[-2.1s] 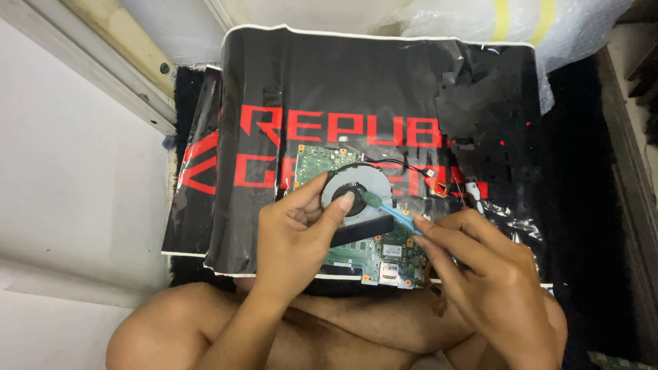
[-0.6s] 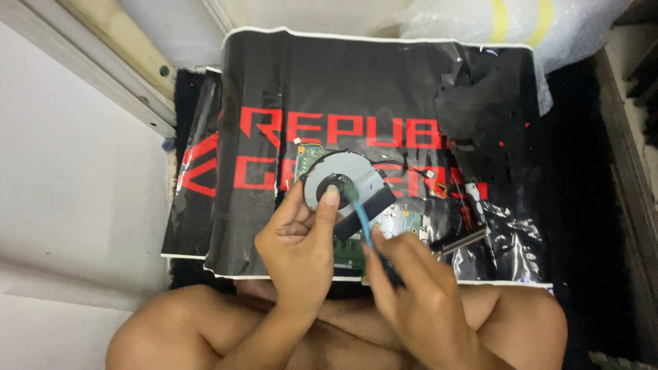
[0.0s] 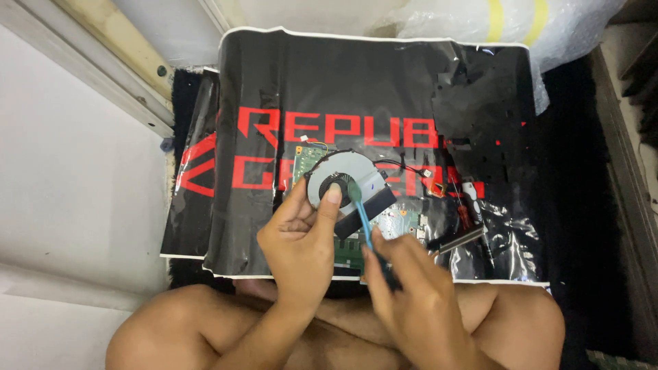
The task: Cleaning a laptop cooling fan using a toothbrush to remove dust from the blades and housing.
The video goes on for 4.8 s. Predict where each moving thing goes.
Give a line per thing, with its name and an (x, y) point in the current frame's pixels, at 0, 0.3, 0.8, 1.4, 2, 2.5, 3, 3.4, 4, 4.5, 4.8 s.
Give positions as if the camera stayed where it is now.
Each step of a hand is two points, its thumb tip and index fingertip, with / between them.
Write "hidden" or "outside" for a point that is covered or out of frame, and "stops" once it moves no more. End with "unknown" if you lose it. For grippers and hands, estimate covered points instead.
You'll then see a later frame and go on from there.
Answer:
silver and black laptop cooling fan: (349, 192) (346, 191) (358, 202) (349, 195) (343, 187) (340, 187) (390, 212) (407, 197) (392, 201) (383, 200) (371, 193)
blue toothbrush: (370, 236) (369, 243) (397, 224) (391, 227) (369, 234) (361, 249) (462, 212) (493, 207) (482, 225) (459, 232) (437, 226)
left hand: (335, 196)/(326, 177) (333, 196)/(324, 174) (344, 204)/(336, 172) (333, 199)/(320, 170) (329, 194)/(320, 171) (326, 195)/(315, 169) (378, 242)/(404, 238) (330, 183)/(329, 182) (370, 232)/(379, 204) (359, 221)/(366, 196) (350, 218)/(354, 191)
right hand: (367, 259)/(371, 237) (369, 268)/(370, 251) (404, 240)/(406, 236) (393, 249)/(397, 242) (371, 258)/(371, 239) (361, 270)/(361, 254) (442, 225)/(422, 218) (449, 221)/(440, 205) (433, 238)/(430, 218) (418, 241)/(425, 205) (437, 241)/(433, 207)

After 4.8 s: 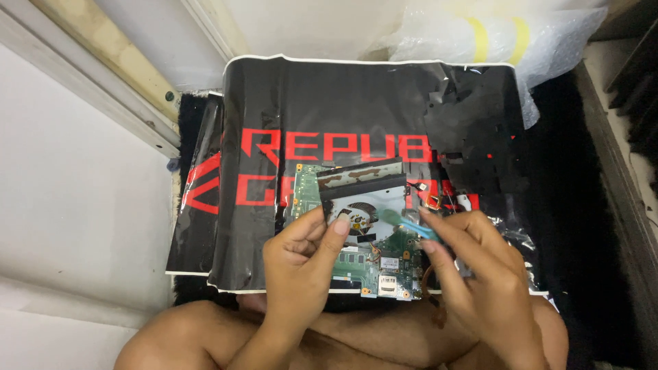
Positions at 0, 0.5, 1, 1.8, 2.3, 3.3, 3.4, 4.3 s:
silver and black laptop cooling fan: (363, 205) (353, 197) (351, 196) (353, 201) (353, 200) (362, 205) (366, 210) (374, 212)
blue toothbrush: (427, 234) (404, 233) (402, 230) (434, 242) (425, 246) (416, 235) stops
left hand: (343, 229)/(347, 204) (336, 221)/(337, 203) (337, 221)/(337, 197) (332, 220)/(333, 198) (333, 223)/(338, 202) (342, 225)/(344, 204) (345, 226)/(348, 204) (350, 230)/(356, 210)
right hand: (428, 249)/(422, 217) (414, 254)/(402, 229) (408, 255)/(401, 227) (445, 269)/(429, 234) (434, 272)/(434, 236) (433, 260)/(421, 229) stops

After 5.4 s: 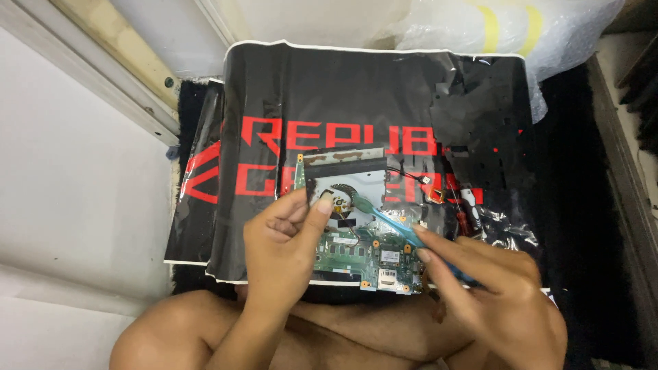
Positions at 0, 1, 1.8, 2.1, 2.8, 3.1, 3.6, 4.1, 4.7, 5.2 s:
silver and black laptop cooling fan: (345, 188) (320, 176) (353, 192) (354, 194) (378, 211) (376, 209) (342, 189) (344, 188) (345, 189) (350, 190)
blue toothbrush: (414, 239) (388, 234) (388, 228) (438, 231) (500, 207) (467, 229) (392, 235) (396, 239) (395, 233) (405, 237)
left hand: (326, 208)/(327, 189) (308, 203)/(309, 185) (334, 211)/(337, 192) (336, 215)/(341, 194) (354, 232)/(359, 203) (353, 230)/(355, 201) (327, 208)/(328, 187) (329, 207)/(331, 187) (329, 209)/(332, 190) (333, 208)/(336, 192)
right hand: (426, 264)/(420, 231) (400, 263)/(401, 230) (403, 252)/(398, 221) (450, 257)/(450, 223) (495, 232)/(488, 218) (467, 247)/(468, 229) (417, 263)/(400, 234) (416, 267)/(403, 236) (411, 260)/(398, 229) (422, 272)/(412, 231)

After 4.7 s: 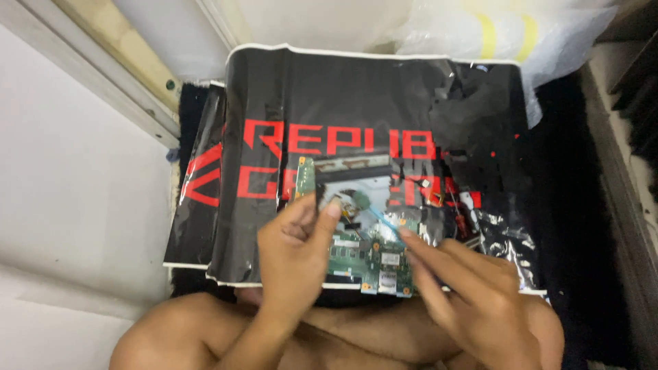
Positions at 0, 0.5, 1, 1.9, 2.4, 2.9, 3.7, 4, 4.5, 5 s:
silver and black laptop cooling fan: (352, 192) (357, 194) (355, 194) (365, 199) (366, 200) (360, 200) (367, 203) (366, 206) (365, 204) (354, 197)
blue toothbrush: (401, 236) (410, 241) (448, 246) (425, 243) (423, 244) (418, 241) (407, 239) (406, 241) (420, 246) (415, 234)
left hand: (335, 212)/(339, 193) (340, 211)/(343, 195) (336, 211)/(341, 193) (343, 217)/(345, 194) (344, 217)/(346, 194) (338, 215)/(342, 198) (348, 220)/(353, 200) (346, 222)/(348, 199) (345, 221)/(348, 202) (336, 209)/(338, 192)
right hand: (416, 263)/(404, 232) (427, 275)/(418, 234) (452, 271)/(454, 237) (436, 266)/(431, 237) (435, 266)/(431, 239) (432, 262)/(423, 232) (416, 263)/(410, 232) (419, 266)/(412, 233) (438, 275)/(426, 240) (432, 258)/(421, 228)

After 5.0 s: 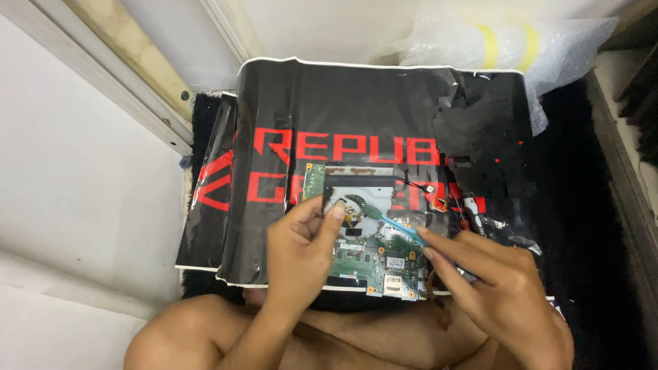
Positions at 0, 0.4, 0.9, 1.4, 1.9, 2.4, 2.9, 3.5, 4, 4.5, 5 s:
silver and black laptop cooling fan: (358, 202) (371, 207) (367, 206) (374, 213) (357, 204) (375, 209) (374, 205) stops
blue toothbrush: (417, 238) (413, 241) (490, 244) (438, 256) (439, 260) (394, 270) (400, 262) (398, 267) (400, 268) (455, 235) (421, 236)
left hand: (341, 214)/(343, 198) (352, 222)/(356, 203) (346, 224)/(348, 203) (351, 232)/(354, 213) (336, 219)/(341, 203) (357, 227)/(361, 210) (357, 225)/(359, 202) (358, 228)/(356, 208) (368, 236)/(363, 205) (359, 227)/(356, 201) (362, 232)/(358, 209)
right hand: (434, 262)/(423, 233) (427, 265)/(416, 235) (502, 273)/(504, 241) (450, 281)/(446, 248) (458, 285)/(443, 253) (392, 276)/(404, 264) (391, 269)/(402, 261) (390, 275)/(401, 264) (389, 278)/(403, 266) (460, 251)/(462, 232) (438, 268)/(422, 234)

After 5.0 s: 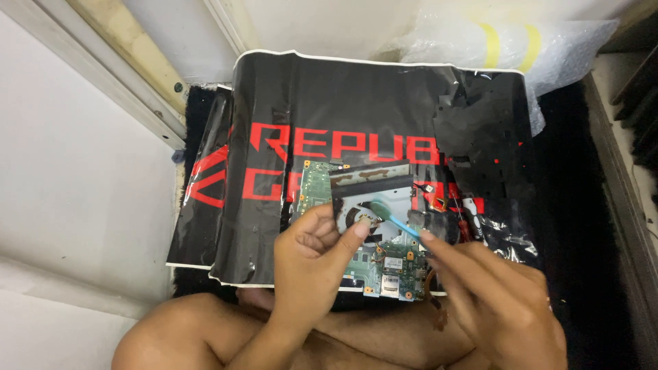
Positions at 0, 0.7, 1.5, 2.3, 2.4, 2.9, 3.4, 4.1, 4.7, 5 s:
silver and black laptop cooling fan: (372, 202) (343, 185) (351, 192) (355, 195) (364, 199) (364, 200) (356, 195) (363, 197) (352, 191) (367, 201)
blue toothbrush: (424, 238) (402, 241) (402, 238) (409, 240) (399, 236) (403, 237) (401, 238) (407, 235) (412, 241) (402, 230)
left hand: (363, 233)/(359, 209) (341, 221)/(335, 197) (347, 224)/(342, 199) (352, 226)/(346, 200) (359, 229)/(355, 205) (356, 230)/(352, 204) (350, 225)/(348, 202) (356, 226)/(352, 203) (347, 222)/(343, 198) (362, 230)/(358, 203)
right hand: (440, 270)/(425, 236) (415, 267)/(405, 235) (414, 264)/(400, 231) (422, 263)/(407, 231) (411, 260)/(398, 227) (417, 264)/(404, 232) (416, 267)/(402, 231) (422, 264)/(408, 229) (425, 266)/(411, 230) (418, 259)/(402, 225)

